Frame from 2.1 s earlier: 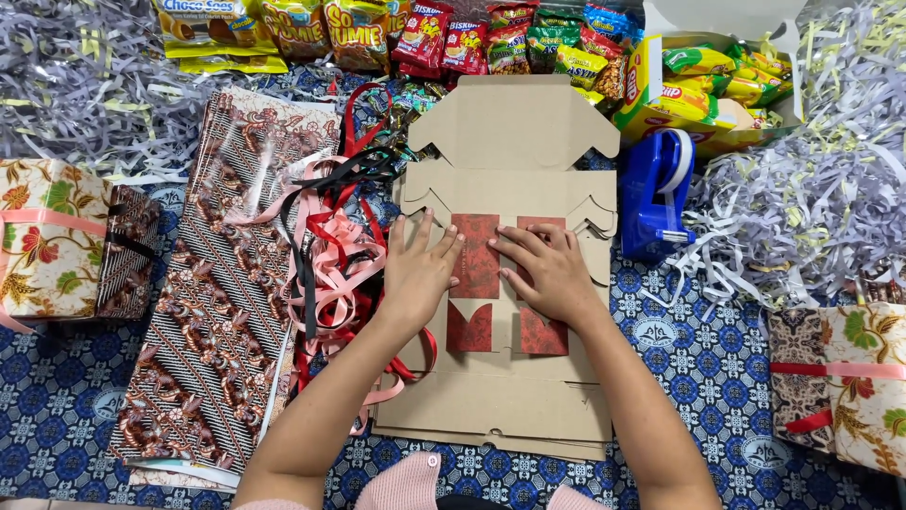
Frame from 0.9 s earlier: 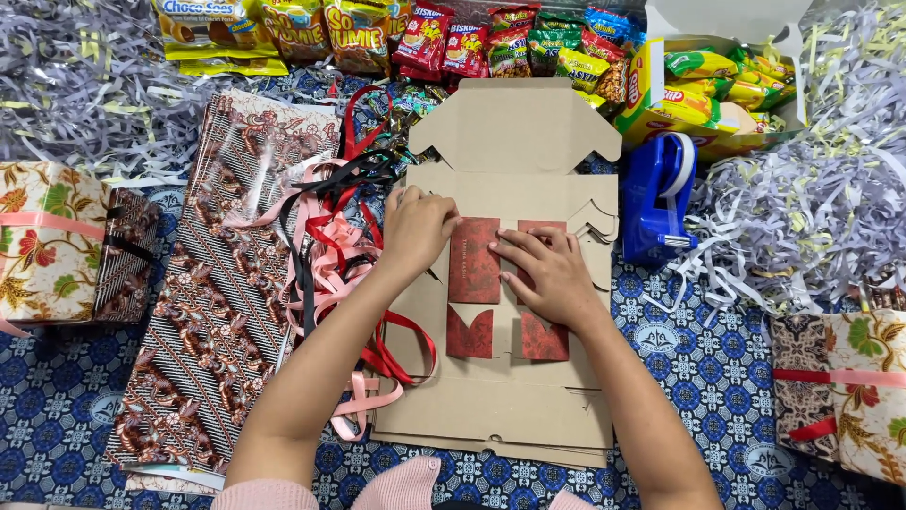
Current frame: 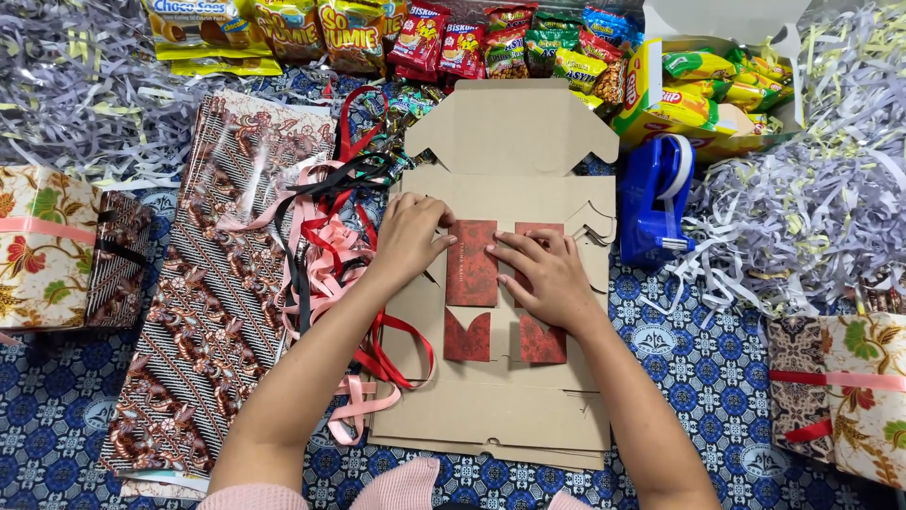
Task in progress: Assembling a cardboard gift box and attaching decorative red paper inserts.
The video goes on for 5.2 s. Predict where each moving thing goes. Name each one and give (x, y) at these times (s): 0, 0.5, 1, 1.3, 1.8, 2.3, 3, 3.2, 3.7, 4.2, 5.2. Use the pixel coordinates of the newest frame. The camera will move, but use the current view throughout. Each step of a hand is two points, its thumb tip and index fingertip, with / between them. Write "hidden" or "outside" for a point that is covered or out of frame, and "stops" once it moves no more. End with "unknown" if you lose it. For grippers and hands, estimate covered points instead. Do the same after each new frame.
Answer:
cardboard gift box blank with red flaps: (505, 231) (506, 231) (506, 232) (506, 233) (505, 232) (506, 231) (507, 228) (507, 228) (499, 216) (474, 209) (484, 210)
left hand: (452, 240)/(449, 226) (453, 259)/(451, 229) (452, 274)/(453, 232) (451, 280)/(454, 231) (453, 295)/(457, 230) (455, 313)/(456, 232) (483, 272)/(456, 236) (478, 262)/(447, 222) (441, 234)/(443, 187) (410, 178)/(443, 138) (489, 251)/(487, 217)
right hand: (501, 278)/(492, 251) (501, 278)/(492, 251) (501, 279)/(492, 252) (502, 278)/(493, 251) (501, 277)/(492, 252) (500, 276)/(493, 251) (548, 248)/(548, 229) (545, 249)/(543, 229) (586, 248)/(579, 216) (568, 274)/(552, 259) (531, 231)/(527, 222)

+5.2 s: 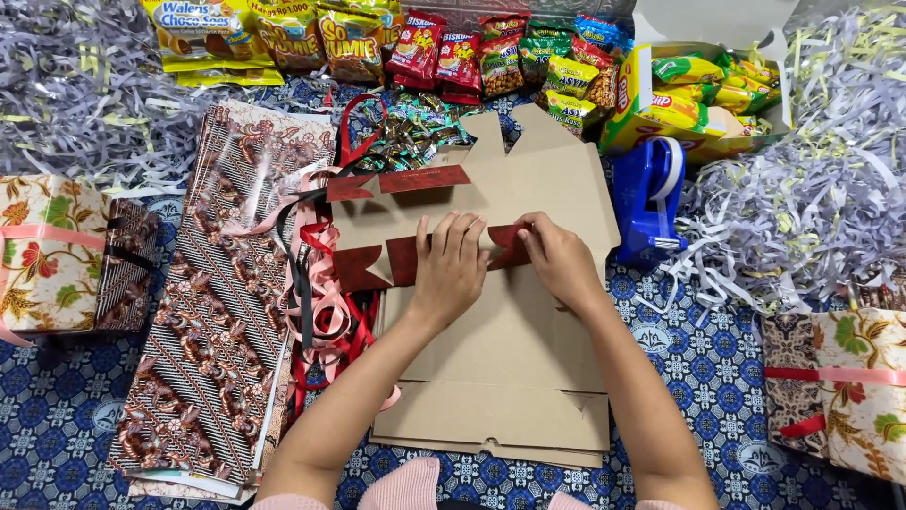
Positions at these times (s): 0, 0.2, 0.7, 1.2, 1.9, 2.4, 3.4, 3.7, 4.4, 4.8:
left hand: (484, 252)/(482, 220) (485, 259)/(491, 230) (487, 263)/(491, 248) (487, 265)/(491, 248) (483, 264)/(492, 244) (490, 264)/(492, 243) (492, 266)/(490, 244) stops
right hand: (525, 232)/(521, 224) (514, 224)/(515, 217) (514, 256)/(519, 233) (507, 262)/(517, 242) (494, 268)/(517, 249) (500, 271)/(517, 249) (521, 258)/(524, 246) (514, 259)/(521, 242) (505, 255)/(519, 247) (499, 255)/(520, 249)

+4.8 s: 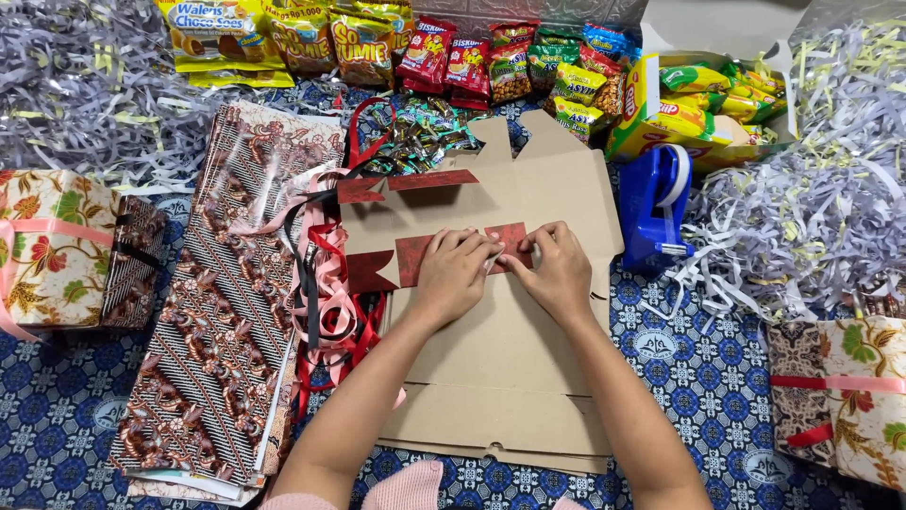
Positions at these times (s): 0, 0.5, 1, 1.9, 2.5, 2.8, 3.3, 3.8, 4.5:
cardboard gift box blank with red flaps: (484, 213) (483, 215) (483, 214) (483, 213) (483, 214) (484, 214) (474, 216) (466, 214) (498, 247)
left hand: (486, 266)/(496, 254) (482, 268)/(494, 255) (492, 266)/(497, 253) (499, 268)/(497, 252) (497, 268)/(495, 252) (502, 275)/(492, 234) (488, 269)/(502, 259) (466, 259)/(478, 256) (470, 247)/(482, 258)
right hand: (506, 259)/(527, 253) (498, 265)/(527, 254) (496, 265)/(527, 259) (513, 256)/(530, 256) (523, 250)/(527, 248) (525, 250)/(529, 248) (529, 226)/(523, 211) (531, 170)/(549, 128) (600, 245)/(609, 249)

